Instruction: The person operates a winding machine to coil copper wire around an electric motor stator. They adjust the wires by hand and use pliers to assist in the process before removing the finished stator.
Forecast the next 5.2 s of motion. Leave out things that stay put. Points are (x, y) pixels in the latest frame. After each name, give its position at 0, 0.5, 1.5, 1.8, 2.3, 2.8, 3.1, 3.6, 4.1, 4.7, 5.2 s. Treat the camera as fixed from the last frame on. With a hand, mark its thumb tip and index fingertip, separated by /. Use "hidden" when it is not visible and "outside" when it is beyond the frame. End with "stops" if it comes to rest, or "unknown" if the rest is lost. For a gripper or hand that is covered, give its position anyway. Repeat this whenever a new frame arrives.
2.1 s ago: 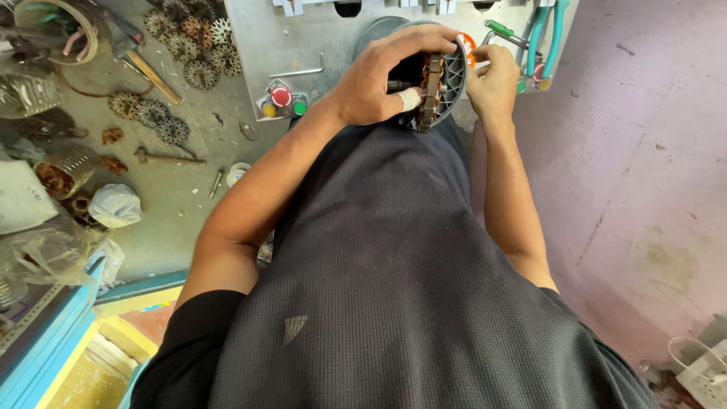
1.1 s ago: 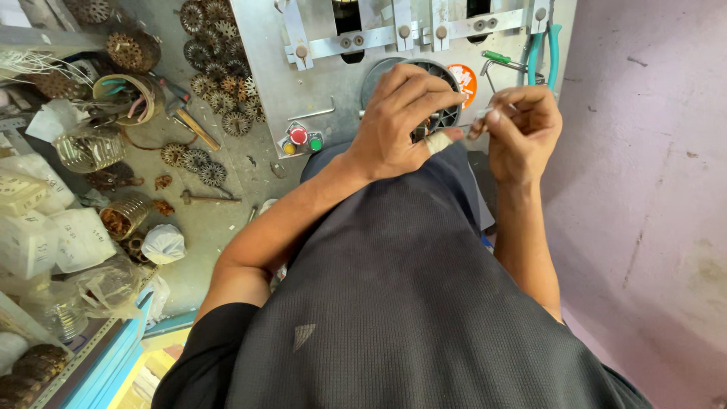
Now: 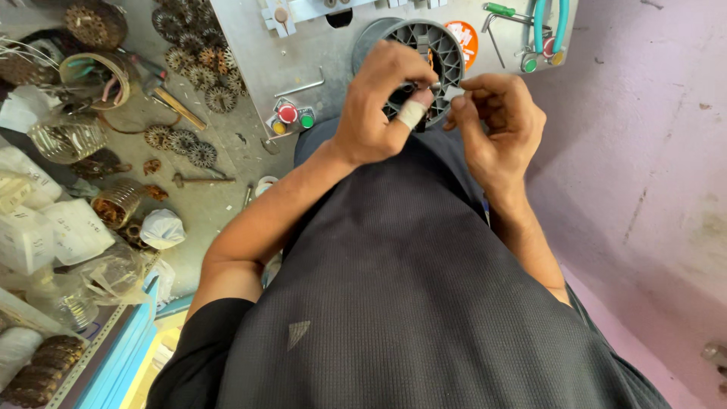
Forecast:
copper-wound motor stator with shaft: (423, 70) (418, 88) (416, 88) (417, 86) (414, 85) (418, 92) (426, 98) (422, 81) stops
small white insulation piece: (453, 93) (437, 94) (437, 94) (440, 93) hidden hidden hidden hidden hidden hidden hidden
small white insulation piece: hidden hidden hidden hidden hidden hidden (463, 52) (476, 63) (439, 98) (437, 91) (433, 90)
left hand: (416, 100)/(425, 77) (402, 94)/(437, 62) (411, 93)/(439, 64) (417, 95)/(439, 59) (412, 93)/(438, 49) (427, 135)/(441, 41) (426, 137)/(445, 54) (445, 105)/(439, 63) (426, 106)/(428, 101) (403, 91)/(417, 55) (402, 97)/(431, 66)
right hand: (461, 97)/(469, 86) (440, 97)/(448, 91) (438, 99)/(443, 85) (441, 92)/(447, 77) (441, 88)/(446, 70) (469, 51)/(477, 37) (462, 49)/(464, 41) (482, 54)/(497, 51) (444, 100)/(452, 90) (444, 96)/(448, 88) (436, 96)/(440, 90)

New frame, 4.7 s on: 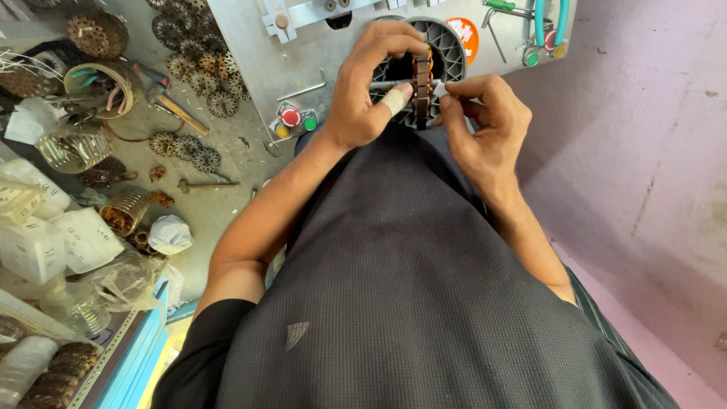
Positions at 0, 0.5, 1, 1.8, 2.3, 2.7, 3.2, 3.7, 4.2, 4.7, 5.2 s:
copper-wound motor stator with shaft: (423, 86) (422, 83) (419, 83) (420, 82) (424, 94) (433, 90) (445, 84) (445, 84) (438, 83) stops
small white insulation piece: hidden hidden hidden hidden hidden hidden (480, 74) (443, 113) (447, 85) stops
left hand: (406, 91)/(420, 55) (405, 96)/(433, 65) (409, 88)/(435, 62) (415, 86)/(439, 41) (433, 140)/(448, 37) (429, 133)/(432, 32) (452, 113)/(454, 70) (435, 107)/(437, 100) (409, 86)/(444, 37) (418, 91)/(444, 57) (420, 80)/(446, 57)
right hand: (447, 94)/(451, 86) (439, 95)/(443, 89) (437, 88)/(440, 80) (438, 81)/(446, 64) (480, 44)/(487, 26) (469, 44)/(469, 39) (491, 77)/(497, 71) (455, 105)/(456, 98) (452, 93)/(459, 85) (442, 91)/(452, 90) (443, 89)/(449, 81)

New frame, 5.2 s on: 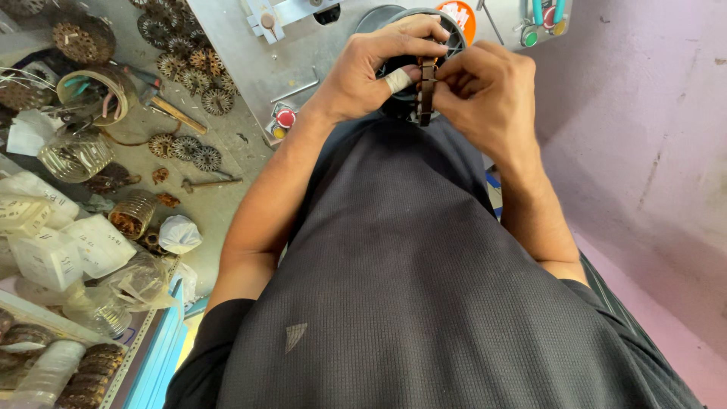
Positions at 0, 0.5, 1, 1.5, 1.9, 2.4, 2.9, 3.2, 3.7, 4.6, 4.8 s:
copper-wound motor stator with shaft: (427, 84) (427, 81) (428, 75) (423, 81) (421, 81) (424, 83) (427, 63) (427, 63) (427, 63) (424, 79) (424, 78)
small white insulation piece: hidden hidden hidden hidden hidden (456, 31) (450, 107) (433, 116) (435, 96) (439, 83) (439, 81)
left hand: (414, 75)/(440, 51) (419, 83)/(441, 42) (415, 63)/(442, 24) (428, 128)/(443, 14) (426, 120)/(431, 27) (429, 117)/(446, 43) (444, 116)/(447, 94) (424, 122)/(424, 109) (421, 101)/(423, 85) (401, 84)/(441, 40) (403, 82)/(440, 39)
right hand: (439, 83)/(444, 75) (442, 76)/(447, 61) (442, 71)/(444, 58) (461, 29)/(469, 13) (456, 27)/(460, 22) (452, 29)/(458, 22) (460, 108)/(469, 104) (437, 115)/(446, 110) (443, 99)/(452, 89) (444, 84)/(451, 78) (444, 84)/(452, 79)

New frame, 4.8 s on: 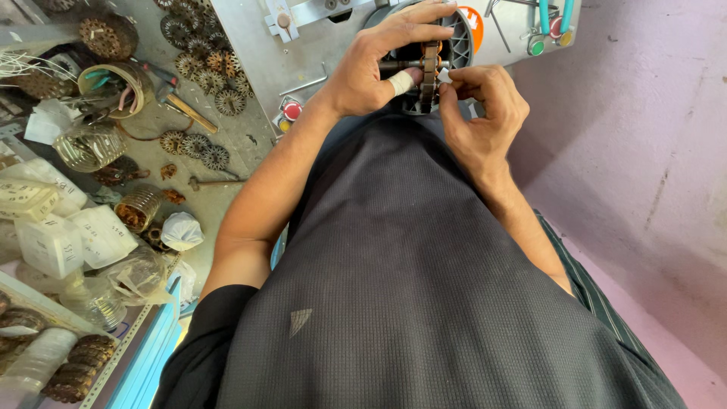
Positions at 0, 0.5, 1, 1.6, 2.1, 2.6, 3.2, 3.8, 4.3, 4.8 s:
copper-wound motor stator with shaft: (429, 70) (431, 70) (431, 69) (430, 67) (429, 71) (430, 71) (433, 68) (445, 66) (464, 78) (464, 78)
small white insulation piece: hidden hidden hidden hidden hidden hidden hidden hidden (477, 34) (464, 102)
left hand: (409, 77)/(447, 34) (412, 78)/(446, 31) (413, 77)/(444, 41) (414, 69)/(441, 41) (417, 69)/(445, 38) (424, 71)/(447, 36) (416, 72)/(435, 13) (432, 107)/(432, 24) (457, 100)/(454, 47) (453, 108)/(455, 100)
right hand: (449, 80)/(457, 74) (449, 79)/(456, 74) (444, 81)/(453, 78) (446, 76)/(447, 73) (448, 74)/(451, 63) (449, 65)/(459, 50) (482, 43)/(494, 39) (466, 38)/(474, 32) (472, 34)/(480, 27) (472, 101)/(480, 95)

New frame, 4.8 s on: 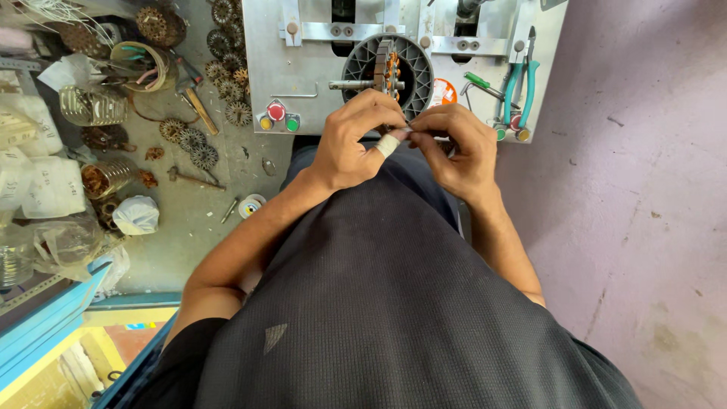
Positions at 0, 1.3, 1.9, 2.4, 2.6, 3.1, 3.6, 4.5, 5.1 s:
copper-wound motor stator with shaft: (387, 75) (387, 93) (380, 83) (382, 87) (382, 87) (385, 90) (386, 89) (401, 83) (398, 70)
small white insulation piece: (408, 128) (404, 102) (399, 97) (399, 88) hidden hidden hidden hidden hidden
left hand: (398, 132)/(399, 123) (411, 119)/(393, 50) (373, 105)/(399, 69) (379, 97)/(400, 73) (380, 98)/(400, 74) (389, 101)/(400, 69) (369, 100)/(391, 58) (417, 128)/(416, 36) (434, 126)/(435, 105)
right hand: (416, 132)/(420, 124) (407, 106)/(412, 98) (403, 101)/(408, 97) (402, 100)/(400, 93) (403, 99)/(404, 90) (406, 96)/(411, 86) (404, 97)/(410, 85) (449, 85)/(449, 84) (456, 121)/(460, 116)

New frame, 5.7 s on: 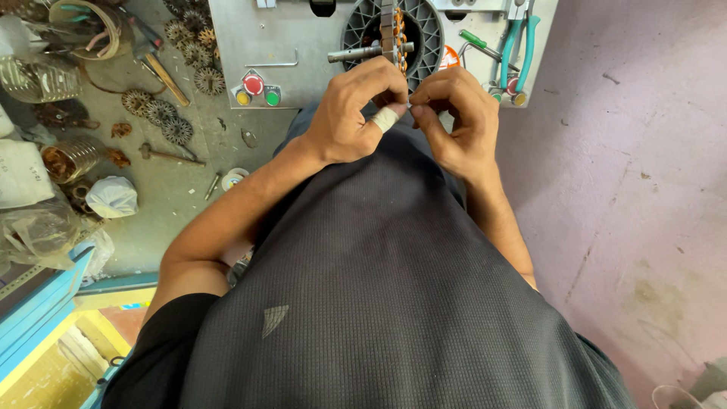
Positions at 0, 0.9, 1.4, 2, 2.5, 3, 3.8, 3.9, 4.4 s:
copper-wound motor stator with shaft: (392, 41) (395, 56) (398, 56) (395, 51) (394, 54) (398, 53) (393, 49) stops
small white insulation piece: (409, 105) (410, 64) (407, 58) (404, 53) (408, 54) hidden hidden hidden hidden
left hand: (396, 106)/(397, 99) (404, 80)/(397, 9) (384, 67)/(390, 39) (389, 58)/(407, 23) (388, 54)/(407, 24) (391, 60)/(408, 24) (373, 45)/(390, 7) (372, 45)/(390, 7) (377, 50)/(390, 8)
right hand: (418, 105)/(422, 97) (414, 69)/(419, 59) (410, 62)/(415, 54) (410, 59)/(411, 51) (414, 57)/(413, 44) (417, 54)/(419, 38) (440, 63)/(441, 51) (438, 59)/(440, 49) (451, 55)/(453, 50)

